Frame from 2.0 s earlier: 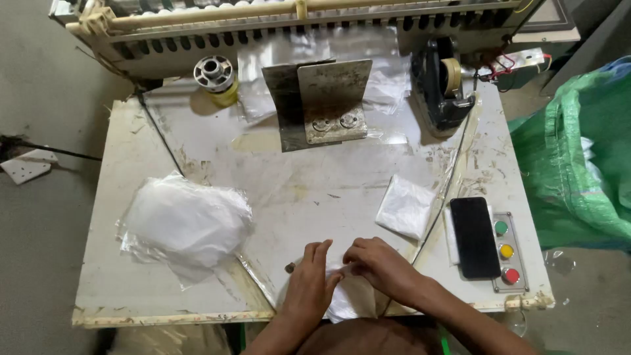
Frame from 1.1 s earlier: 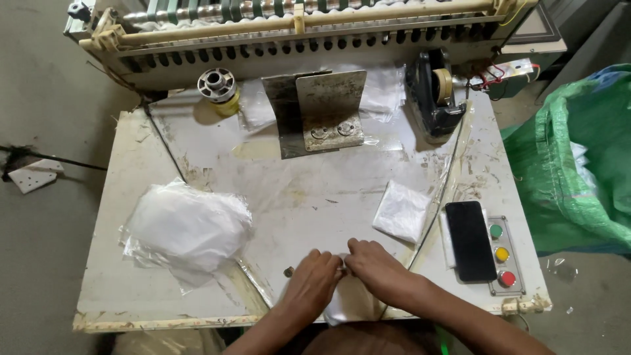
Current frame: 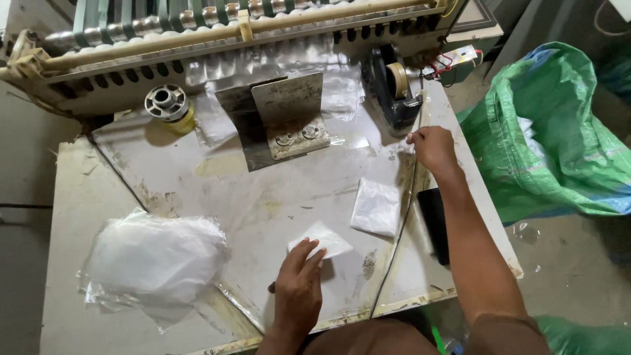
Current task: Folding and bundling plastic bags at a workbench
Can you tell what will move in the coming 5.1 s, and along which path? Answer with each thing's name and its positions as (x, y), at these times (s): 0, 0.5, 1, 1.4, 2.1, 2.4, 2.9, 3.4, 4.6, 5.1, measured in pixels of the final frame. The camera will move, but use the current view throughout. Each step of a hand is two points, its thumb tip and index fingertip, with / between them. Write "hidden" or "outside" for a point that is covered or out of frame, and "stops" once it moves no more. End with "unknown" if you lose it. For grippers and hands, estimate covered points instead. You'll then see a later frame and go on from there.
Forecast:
folded plastic bag packet: (319, 245) (344, 249) (386, 213) (368, 226) hidden hidden hidden hidden hidden hidden
folded plastic bag packet: (376, 207) (376, 207) (390, 209) (370, 230) hidden hidden hidden hidden hidden hidden
bundle of clear plastic bags: (337, 94) (337, 94) (337, 94) (337, 94) (337, 94) (337, 94) (337, 83) (362, 88) (303, 280) (287, 291)
bundle of clear plastic bags: hidden hidden hidden hidden hidden hidden hidden hidden (365, 193) (358, 270)
left hand: (315, 263)/(323, 250) (354, 266)/(361, 255) (386, 192)/(379, 174) (371, 232)/(359, 215) (319, 225)/(312, 204) (315, 224)/(312, 207) (314, 220)/(312, 204) (316, 224)/(316, 211) (310, 276)/(292, 278) (288, 278)/(286, 278)
right hand: (410, 133)/(407, 142) (367, 268)/(370, 266) (386, 232)/(401, 217) (375, 245)/(393, 217) (509, 134)/(515, 124) (349, 122)/(365, 127) (343, 74)/(341, 84) (357, 93)/(360, 91) (348, 247)/(320, 205) (339, 258)/(341, 257)

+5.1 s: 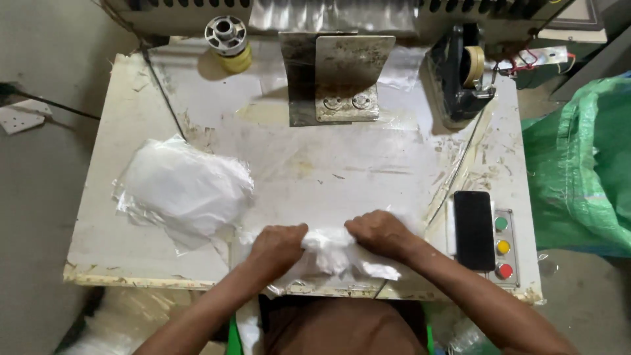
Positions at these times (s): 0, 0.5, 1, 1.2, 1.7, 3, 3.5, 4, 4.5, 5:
bundle of clear plastic bags: (296, 251) (249, 203) (329, 199) (342, 200) (360, 203) (340, 285) (333, 292) (334, 240) (352, 233) (301, 247)
bundle of clear plastic bags: (370, 251) (406, 213) (407, 181) stops
single clear plastic bag: hidden hidden hidden hidden hidden hidden hidden (183, 187) (183, 187) (232, 220)
left hand: (301, 239)/(298, 240) (249, 196)/(240, 202) (313, 195)/(322, 189) (330, 188)/(332, 182) (319, 193)/(323, 194) (312, 302)/(319, 283) (326, 297)/(327, 280) (321, 230)/(330, 213) (237, 207)/(225, 201) (259, 231)/(270, 232)
right hand: (354, 235)/(356, 235) (403, 192)/(407, 187) (416, 168)/(422, 145) (352, 221)/(349, 203) (359, 206)/(365, 199) (375, 271)/(377, 228) (357, 269)/(326, 281) (349, 250)/(347, 238) (350, 239)/(349, 223) (309, 252)/(303, 236)

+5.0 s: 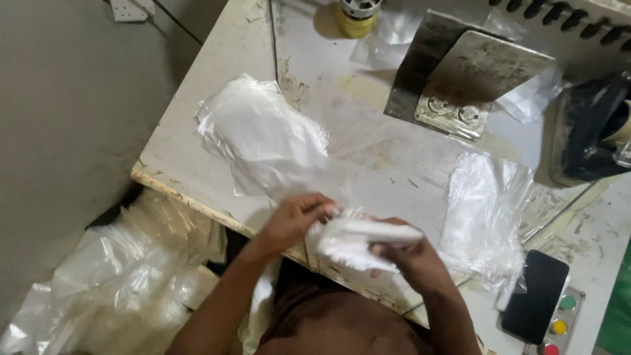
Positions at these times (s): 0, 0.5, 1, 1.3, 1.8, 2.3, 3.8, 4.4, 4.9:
bundle of clear plastic bags: (365, 242) (435, 236) (440, 206) (414, 242) (412, 236) (406, 226) (469, 218) (442, 229) (457, 242)
single clear plastic bag: (306, 187) (411, 212) (429, 199) (407, 241) (403, 236) (396, 228) hidden hidden hidden
left hand: (331, 210)/(340, 214) (389, 231)/(408, 200) (425, 257)/(444, 256) (405, 252)/(407, 215) (393, 242)/(397, 204) (377, 231)/(387, 203) (423, 218)/(449, 201) (411, 239)/(428, 231) (451, 270)/(451, 266)
right hand: (373, 250)/(369, 232) (438, 240)/(431, 231) (447, 238)/(441, 218) (418, 238)/(406, 241) (428, 237)/(437, 213) (408, 236)/(426, 207) (557, 186)/(602, 139) outside (446, 265)/(454, 268)

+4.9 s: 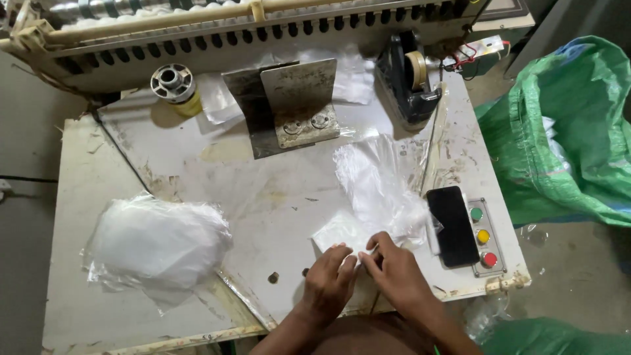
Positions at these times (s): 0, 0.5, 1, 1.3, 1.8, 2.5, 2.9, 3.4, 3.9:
bundle of clear plastic bags: (342, 239) (354, 261) stops
bundle of clear plastic bags: (380, 187) (380, 187) (371, 185) (350, 208) (333, 307) (321, 294) (318, 259) (349, 222) (291, 239)
single clear plastic bag: hidden hidden hidden hidden hidden hidden (147, 254) (152, 249) (193, 257)
left hand: (356, 261)/(353, 259) (338, 233)/(329, 205) (349, 194)/(331, 190) (332, 252)/(321, 238) (307, 335)/(323, 326) (316, 279)/(302, 289) (300, 264)/(286, 242) (183, 268)/(183, 264) (211, 266)/(214, 253)
right hand: (360, 255)/(369, 252) (384, 195)/(413, 170) (383, 183)/(380, 172) (368, 253)/(366, 237) (359, 291)/(352, 260) (325, 298)/(329, 297) (309, 290)/(313, 238) (346, 233)/(339, 222) (285, 260)/(285, 239)

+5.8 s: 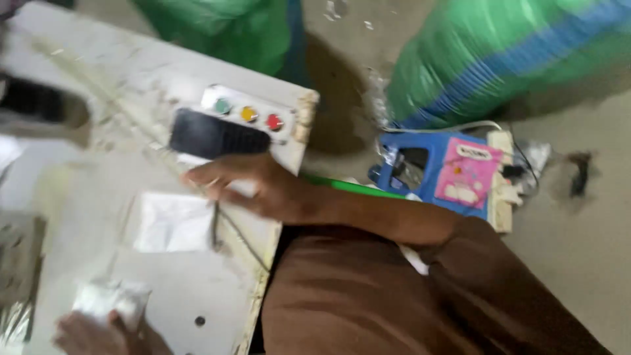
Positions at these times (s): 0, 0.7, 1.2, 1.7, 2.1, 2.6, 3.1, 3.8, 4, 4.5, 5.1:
bundle of clear plastic bags: (110, 304) (89, 301) (72, 298) stops
black charging cable: hidden (508, 191) (487, 146) (299, 155) (262, 147) (256, 152) (259, 147) (261, 147) (258, 146) (258, 146) (268, 152)
right hand: (211, 192)/(188, 170) (503, 186)/(522, 199) (486, 145)/(483, 145) (303, 159)/(302, 151) (261, 156)/(259, 147) (250, 152)/(248, 149) (256, 148)/(255, 146) (258, 148)/(256, 146) (252, 150)/(250, 149) (247, 157)/(247, 151) (164, 209)/(158, 192)

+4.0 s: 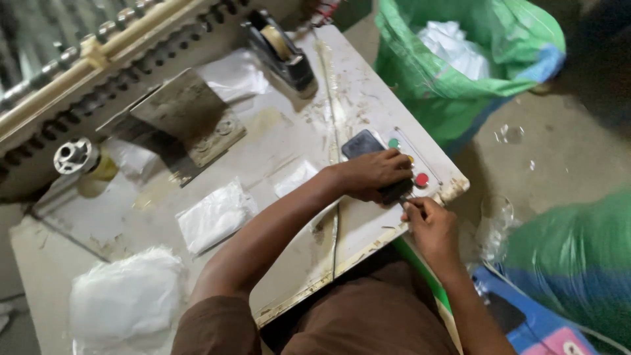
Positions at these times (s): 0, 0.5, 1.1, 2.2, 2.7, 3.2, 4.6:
bundle of clear plastic bags: (298, 181) (298, 181) (298, 181) (268, 237) (183, 227) (170, 227) (170, 227)
bundle of clear plastic bags: (216, 216) (216, 216) (216, 216) (274, 240) (188, 228) (170, 229) (170, 229)
long stack of clear plastic bags: (235, 77) (235, 77) (235, 77) (235, 77) (235, 77) (230, 70) (300, 205)
left hand: (379, 200)/(411, 176) (373, 201)/(407, 182) (244, 179)/(239, 155) (224, 227)/(228, 215) (162, 221)/(140, 212) (186, 220)/(181, 204) (297, 217)/(305, 222)
right hand: (408, 204)/(406, 203) (400, 208)/(404, 202) (329, 208)/(332, 194) (255, 217)/(252, 211) (245, 125)/(257, 117) (225, 61)/(230, 73) (354, 220)/(352, 185)

